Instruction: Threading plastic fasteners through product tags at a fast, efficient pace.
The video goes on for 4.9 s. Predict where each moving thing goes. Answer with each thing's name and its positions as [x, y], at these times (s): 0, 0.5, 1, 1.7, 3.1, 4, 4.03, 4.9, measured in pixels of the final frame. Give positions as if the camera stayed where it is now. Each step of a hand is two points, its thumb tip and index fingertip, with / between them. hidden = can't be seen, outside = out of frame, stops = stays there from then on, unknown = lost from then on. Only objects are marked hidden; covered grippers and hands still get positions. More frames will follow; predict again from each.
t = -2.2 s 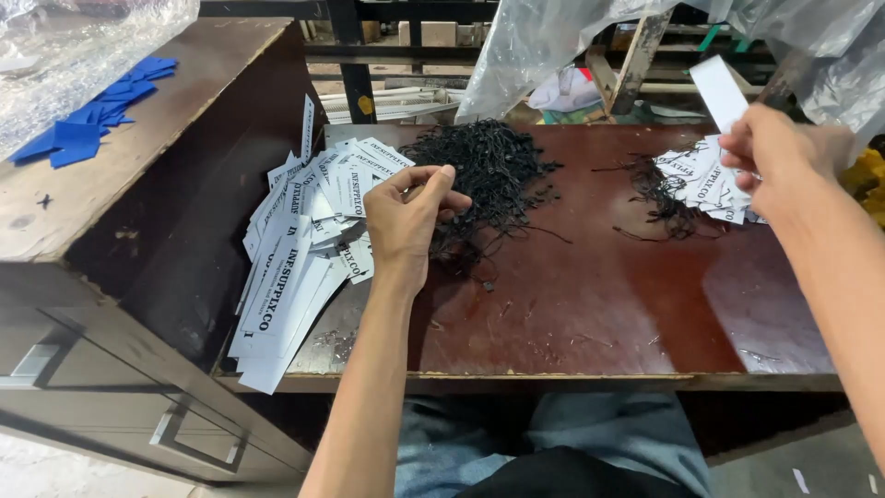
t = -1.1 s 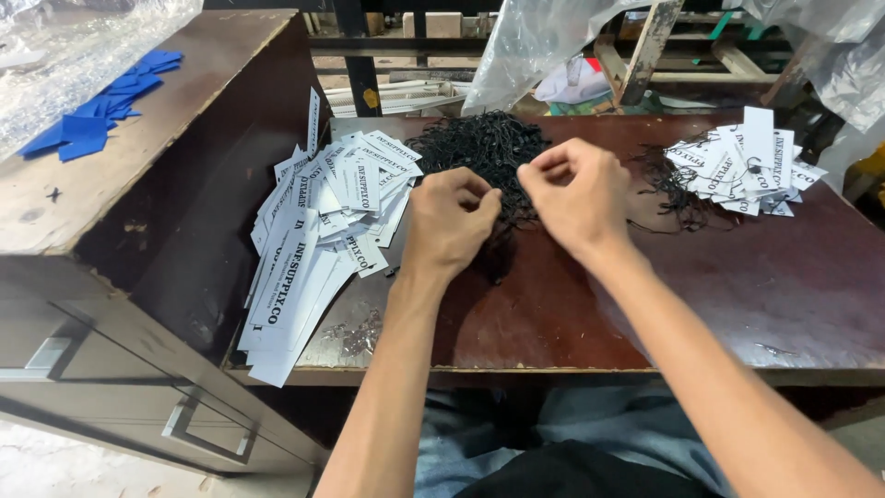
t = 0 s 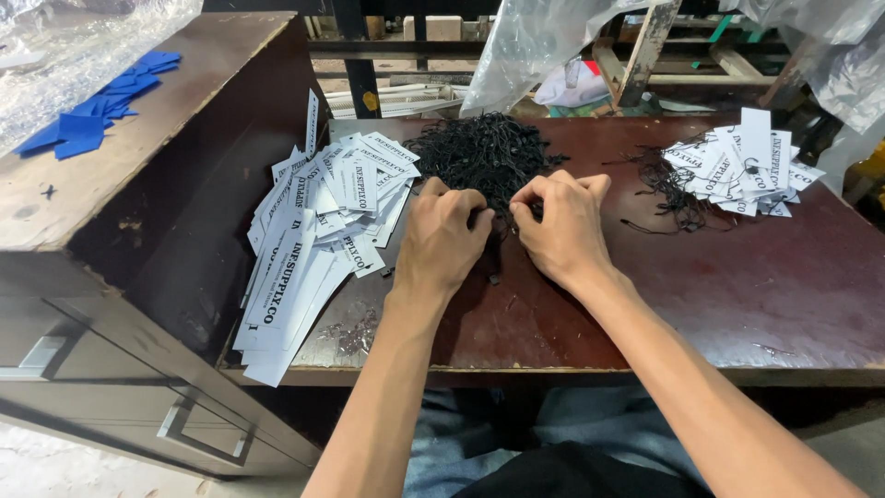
black string fastener: hidden hidden hidden [549, 172] [501, 187] [518, 174] stops
left hand: [490, 215]/[482, 210] [482, 207]/[485, 205] [473, 197]/[477, 195] [457, 190]/[461, 181] [504, 192]/[503, 185] [382, 209]/[371, 189] [380, 210]/[366, 189] [334, 182]/[342, 181]
right hand: [517, 209]/[519, 209] [495, 190]/[501, 189] [498, 185]/[501, 192] [564, 170]/[562, 177] [500, 191]/[497, 176] [519, 182]/[521, 176] [518, 183]/[521, 177] [519, 187]/[518, 185]

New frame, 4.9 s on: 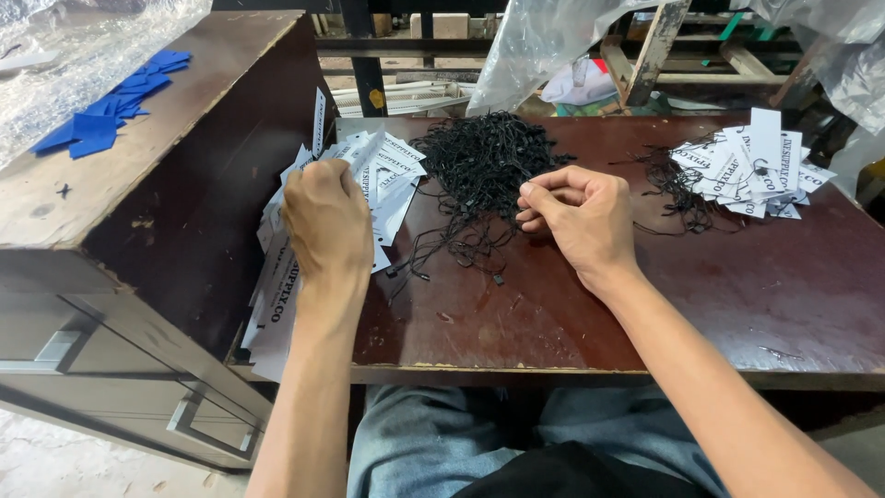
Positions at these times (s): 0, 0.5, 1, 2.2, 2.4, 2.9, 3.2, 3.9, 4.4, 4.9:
white printed product tag: hidden [472, 183] hidden [502, 190] [503, 187] [507, 188] [506, 198] [502, 220] stops
left hand: [342, 182]/[350, 180] [452, 211]/[457, 194] [366, 208]/[358, 204] [506, 195]/[510, 174] [503, 192]/[513, 172] [505, 181]/[516, 180] [507, 181]/[513, 174] [504, 191]/[504, 171] [504, 193]/[507, 176] [511, 191]/[510, 174]
right hand: [525, 188]/[525, 186] [526, 184]/[521, 182] [527, 183]/[519, 181] [524, 187]/[517, 176] [511, 197]/[510, 186] [514, 192]/[514, 188] [510, 199]/[511, 196] [519, 191]/[509, 183] stops

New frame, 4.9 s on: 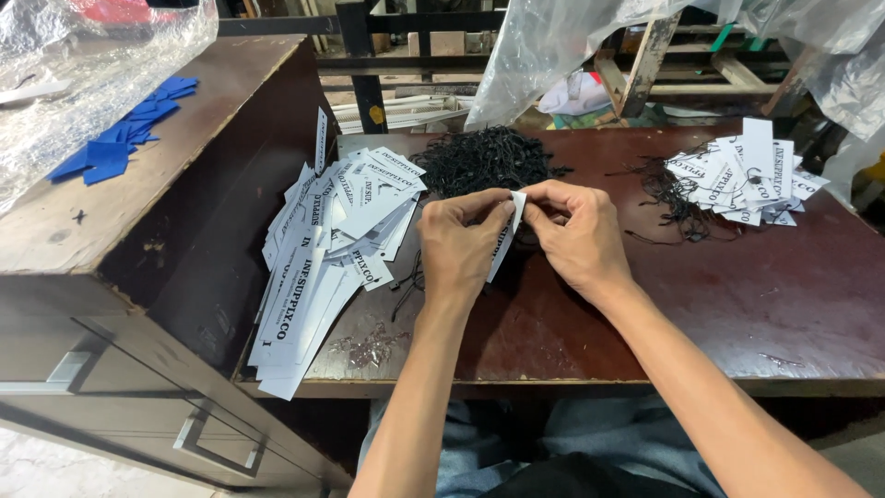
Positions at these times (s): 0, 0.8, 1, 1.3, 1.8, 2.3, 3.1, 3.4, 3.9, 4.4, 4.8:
white printed product tag: [505, 235] [480, 202] [468, 193] [463, 182] [497, 171] [522, 150] [731, 141] [769, 173] stops
black string fastener: hidden hidden hidden [441, 159] [462, 146] [495, 135] hidden hidden hidden hidden hidden
left hand: [510, 203]/[509, 187] [459, 181]/[461, 165] [444, 175]/[444, 161] [438, 166]/[434, 153] [429, 162]/[428, 155] [429, 189]/[435, 193] [456, 201]/[455, 208] [453, 204]/[454, 213] [453, 207]/[453, 208] [470, 213]/[469, 216] [501, 217]/[501, 205]
right hand: [517, 206]/[507, 197] [501, 214]/[504, 214] [501, 221]/[504, 219] [499, 217]/[501, 213] [516, 203]/[518, 210] [545, 189]/[538, 197] [721, 173]/[721, 171] [757, 172]/[748, 190] [539, 191]/[540, 191] [520, 212]/[521, 211] [517, 211]/[523, 214]

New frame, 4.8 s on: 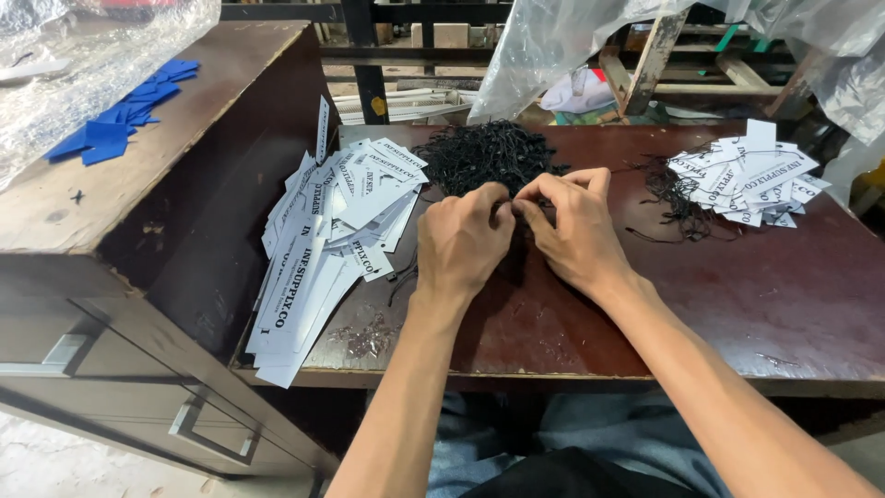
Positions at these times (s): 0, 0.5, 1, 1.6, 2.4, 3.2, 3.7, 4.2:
white printed product tag: [373, 202] [373, 202] [373, 202] [373, 202] [373, 202] hidden hidden [501, 187]
black string fastener: hidden hidden hidden hidden [562, 182] [534, 182] [525, 183] [523, 184]
left hand: [503, 211]/[503, 200] [503, 208]/[502, 206] [487, 197]/[486, 202] [433, 171]/[439, 172] [441, 179]/[416, 159] [375, 205]/[355, 179] [360, 184]/[360, 175] [517, 169]/[505, 182]
right hand: [519, 206]/[525, 209] [516, 197]/[528, 205] [546, 172]/[557, 182] [516, 209]/[520, 200] [578, 181]/[571, 178] [532, 193]/[536, 177] [534, 186]/[529, 184] [529, 193]/[521, 182]

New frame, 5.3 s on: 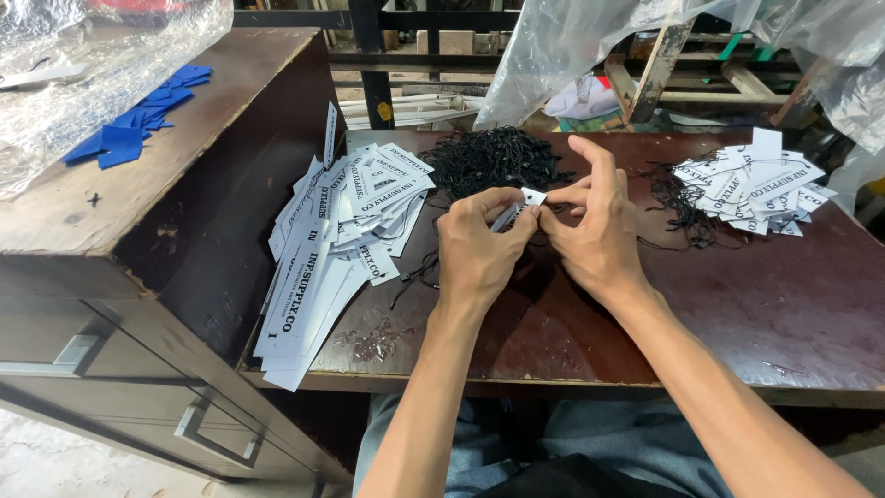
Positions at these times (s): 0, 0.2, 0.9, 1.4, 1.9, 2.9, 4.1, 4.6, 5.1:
white printed product tag: [517, 209] [517, 209] [518, 208] [516, 207] [519, 210] [523, 214] [511, 199] [525, 180] [524, 185]
black string fastener: [538, 201] [538, 201] [539, 199] [534, 200] [538, 200] hidden [477, 183] [483, 177] [485, 190]
left hand: [539, 208]/[523, 193] [540, 208]/[526, 193] [538, 206]/[524, 192] [530, 205]/[522, 189] [537, 205]/[530, 192] [526, 203]/[523, 193] [483, 188]/[482, 181] [479, 191]/[478, 181] [472, 189]/[472, 195]
right hand: [539, 213]/[572, 142] [538, 215]/[569, 145] [541, 208]/[569, 142] [535, 212]/[539, 204] [536, 207]/[551, 187] [534, 208]/[550, 194] [522, 213]/[522, 211] [553, 191]/[561, 183] [553, 194]/[558, 184]

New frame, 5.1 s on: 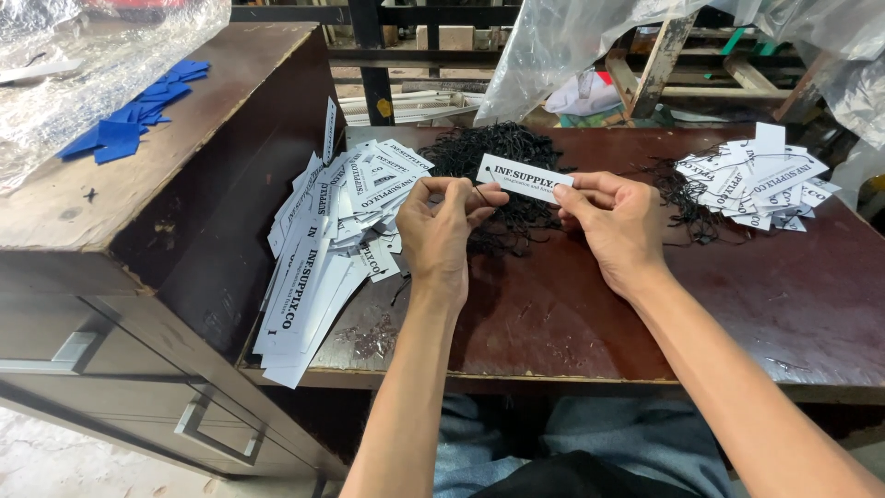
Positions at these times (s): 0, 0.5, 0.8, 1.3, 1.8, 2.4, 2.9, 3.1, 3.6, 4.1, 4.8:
white printed product tag: [526, 180] [533, 170] [536, 168] [573, 139] [770, 137] [771, 165] stops
black string fastener: [485, 185] [498, 182] [505, 183] [553, 119] hidden hidden hidden hidden hidden hidden hidden
left hand: [473, 184]/[473, 191] [492, 200]/[496, 197] [513, 213]/[516, 213] [513, 186]/[511, 174] [485, 179]/[503, 186] [489, 191]/[510, 204] [488, 195]/[504, 205] [492, 199]/[507, 209] [512, 191]/[521, 201] [478, 185]/[486, 179] [518, 208]/[526, 214]
right hand: [554, 190]/[560, 180] [565, 184]/[571, 178] [567, 183]/[573, 177] [585, 175]/[589, 173] [776, 165]/[783, 159] [602, 179]/[613, 182] [526, 212]/[528, 211] [524, 197]/[534, 208] [509, 209]/[525, 214] [517, 198]/[529, 205] [528, 210]/[519, 194]

